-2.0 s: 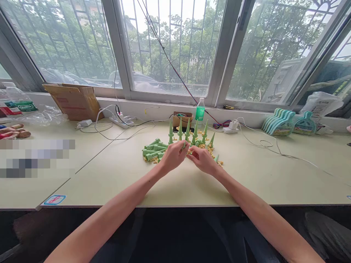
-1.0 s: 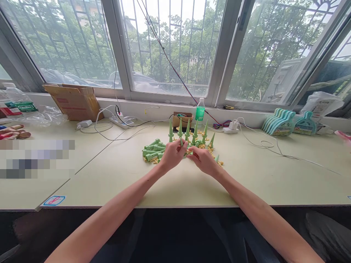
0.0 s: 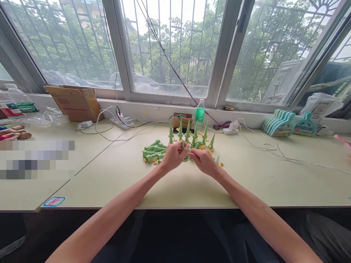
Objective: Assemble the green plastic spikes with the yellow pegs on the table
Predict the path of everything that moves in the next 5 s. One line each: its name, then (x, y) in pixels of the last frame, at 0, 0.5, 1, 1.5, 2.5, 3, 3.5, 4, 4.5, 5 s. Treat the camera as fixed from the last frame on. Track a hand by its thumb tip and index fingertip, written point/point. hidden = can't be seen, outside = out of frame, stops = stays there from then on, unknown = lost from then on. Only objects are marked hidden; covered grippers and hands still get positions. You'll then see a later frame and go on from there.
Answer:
green plastic spike: (183, 146) (183, 146) (184, 147) (187, 151) (186, 151) (186, 152) (187, 155) stops
left hand: (189, 146)/(186, 152) (189, 146)/(186, 152) (189, 146)/(186, 153) (191, 151)/(190, 157) (192, 151)/(190, 155) (191, 152)/(190, 156) (192, 155)/(190, 160) stops
right hand: (189, 153)/(195, 161) (189, 154)/(195, 162) (189, 154)/(195, 162) (188, 159)/(190, 164) (189, 158)/(190, 163) (189, 159)/(191, 164) (188, 162)/(193, 168) (189, 163)/(193, 169) (189, 163)/(194, 169) (190, 164)/(196, 169)

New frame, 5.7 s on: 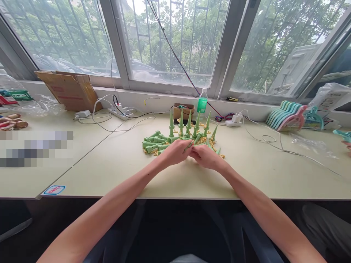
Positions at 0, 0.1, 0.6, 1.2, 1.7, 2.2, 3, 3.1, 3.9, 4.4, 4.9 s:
green plastic spike: (188, 147) (188, 147) (186, 143) (186, 143) stops
left hand: (192, 147)/(191, 152) (192, 146)/(191, 152) (191, 142)/(190, 146) (191, 141)/(191, 146) (191, 139)/(189, 143) (191, 139)/(189, 143) (191, 139)/(190, 143) (190, 139)/(189, 144) (192, 139)/(190, 144) (192, 140)/(191, 144) (184, 133)/(193, 141)
right hand: (189, 153)/(193, 160) (189, 152)/(192, 159) (191, 146)/(195, 154) (192, 144)/(195, 152) (191, 145)/(192, 150) (192, 143)/(194, 151) (192, 144)/(192, 149) (192, 144)/(194, 152) (193, 143)/(196, 152) (192, 143)/(195, 151) (194, 140)/(196, 147)

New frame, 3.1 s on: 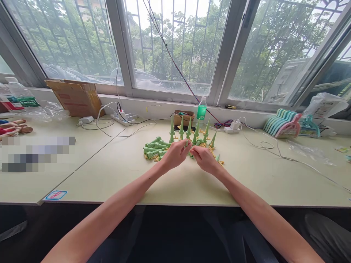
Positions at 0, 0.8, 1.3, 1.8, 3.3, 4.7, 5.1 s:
left hand: (191, 145)/(190, 150) (192, 145)/(191, 150) (193, 146)/(191, 150) (184, 139)/(193, 147) (193, 146)/(192, 137) (190, 141)/(189, 148) (192, 144)/(191, 147)
right hand: (192, 150)/(195, 157) (193, 149)/(197, 158) (192, 149)/(195, 157) (194, 146)/(196, 153) (198, 144)/(199, 152) (194, 147)/(195, 154) (193, 148)/(195, 155)

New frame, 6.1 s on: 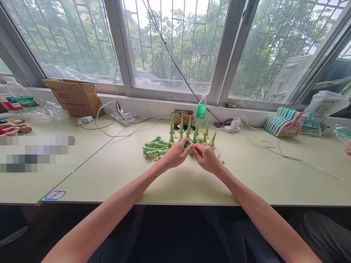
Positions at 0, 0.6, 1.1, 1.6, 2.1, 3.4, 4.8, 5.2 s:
left hand: (194, 146)/(191, 147) (193, 147)/(191, 149) (194, 146)/(193, 145) (192, 144)/(195, 146) (195, 150)/(192, 133) (196, 152)/(189, 156) (194, 144)/(191, 152) (195, 147)/(196, 144)
right hand: (192, 150)/(196, 156) (193, 151)/(196, 157) (193, 149)/(195, 155) (195, 146)/(196, 153) stops

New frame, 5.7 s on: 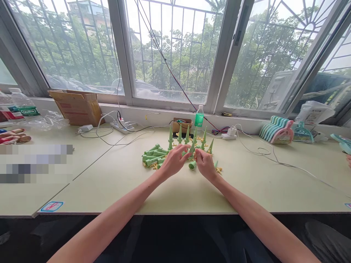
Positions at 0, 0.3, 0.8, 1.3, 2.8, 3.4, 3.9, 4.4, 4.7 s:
green plastic spike: (191, 150) (191, 151) (190, 154) (191, 156) (191, 164) (187, 160) (188, 158) (187, 155) (187, 155)
left hand: (191, 153)/(192, 149) (189, 147)/(188, 155) (191, 149)/(189, 157) (193, 152)/(190, 156) (196, 157)/(193, 157) (192, 151)/(189, 153) (193, 153)/(191, 149) (186, 145)/(187, 157) (185, 145)/(186, 158)
right hand: (196, 149)/(197, 159) (195, 151)/(197, 160) (194, 152)/(196, 162) stops

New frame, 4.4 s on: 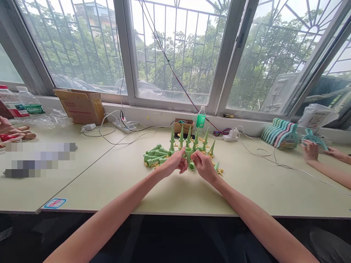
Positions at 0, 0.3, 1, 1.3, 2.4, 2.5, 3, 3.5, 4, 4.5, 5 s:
left hand: (187, 146)/(189, 158) (187, 145)/(187, 158) (188, 148)/(189, 161) (190, 150)/(191, 155) (194, 154)/(194, 155) (194, 155)/(194, 156) (194, 156)/(194, 159) (194, 157)/(194, 160) (196, 164)/(196, 164) (194, 153)/(196, 154) (191, 153)/(194, 153)
right hand: (194, 154)/(195, 162) (193, 155)/(194, 162) (194, 155)/(195, 162) (194, 155)/(196, 163) (194, 155)/(197, 163) (194, 155)/(197, 163) (193, 156)/(195, 164) (193, 156)/(196, 165) (192, 161)/(192, 168) (191, 156)/(193, 164) (192, 157)/(193, 164)

